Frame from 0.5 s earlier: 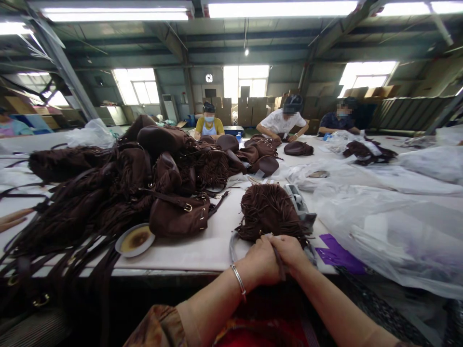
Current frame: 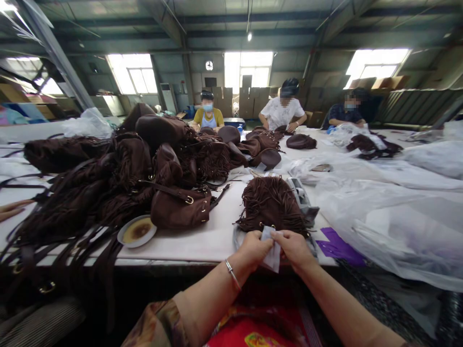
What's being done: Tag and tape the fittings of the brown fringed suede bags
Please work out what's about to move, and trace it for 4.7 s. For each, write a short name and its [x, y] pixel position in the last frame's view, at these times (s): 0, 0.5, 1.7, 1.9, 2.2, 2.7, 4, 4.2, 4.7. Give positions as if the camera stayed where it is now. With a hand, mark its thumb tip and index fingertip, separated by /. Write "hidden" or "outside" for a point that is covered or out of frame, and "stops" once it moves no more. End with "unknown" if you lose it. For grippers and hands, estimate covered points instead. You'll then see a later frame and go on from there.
small white tissue wrapper: [271, 249] [267, 249] [262, 248] [262, 247] [262, 246] [262, 247] [264, 250] stops
right hand: [271, 232]/[273, 240] [276, 239]/[269, 233] [299, 231]/[297, 234] [335, 235]/[329, 238] [365, 226]/[358, 229] unknown

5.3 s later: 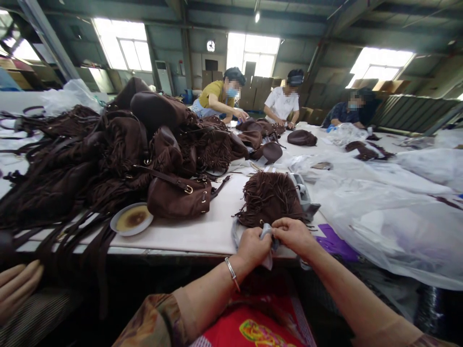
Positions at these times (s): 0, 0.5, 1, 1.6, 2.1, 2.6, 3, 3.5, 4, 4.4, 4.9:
left hand: [268, 235]/[269, 243] [272, 232]/[272, 236] [274, 231]/[274, 234] [268, 224]/[267, 235] [271, 247]/[269, 252] [267, 250]/[268, 257] [275, 253]/[275, 260] [271, 247]/[269, 254] [276, 245]/[269, 253] [275, 247]/[271, 256] [268, 253]/[271, 257]
right hand: [271, 231]/[271, 231] [267, 229]/[274, 239] [271, 229]/[273, 239] [271, 228]/[276, 239] [270, 239]/[271, 249] [265, 240]/[266, 247] [265, 242]/[268, 248] [325, 202]/[321, 205] unknown

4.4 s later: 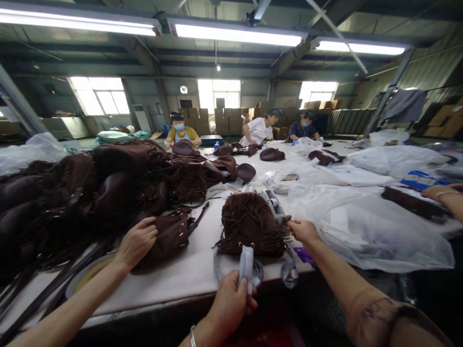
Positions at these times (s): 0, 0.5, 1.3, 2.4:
left hand: [252, 271]/[252, 282] [248, 280]/[252, 284] [246, 280]/[251, 273] [247, 273]/[251, 276]
right hand: [289, 225]/[289, 228] [250, 266]/[255, 277] [246, 272]/[249, 282] [249, 268]/[254, 282]

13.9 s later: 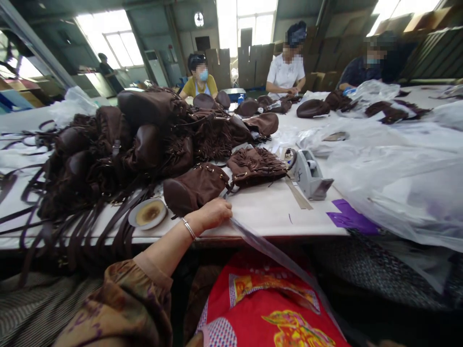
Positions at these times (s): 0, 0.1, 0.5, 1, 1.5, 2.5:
long translucent strap sleeve: [271, 251] [271, 249] [264, 251] [280, 263] [281, 272] [280, 273]
left hand: [227, 215]/[225, 220] [228, 215]/[225, 220] [226, 216]/[225, 221] [226, 217]/[227, 220] [267, 274]/[265, 276] [275, 284]/[277, 278]

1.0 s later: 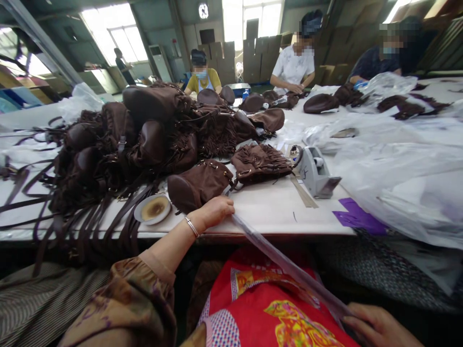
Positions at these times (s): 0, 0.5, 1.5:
long translucent strap sleeve: [284, 262] [285, 271] [283, 272]
left hand: [229, 214]/[230, 217] [270, 272]/[268, 275] [278, 283]/[280, 277]
right hand: [341, 316]/[350, 334] [298, 284]/[294, 284] [301, 273]/[302, 275]

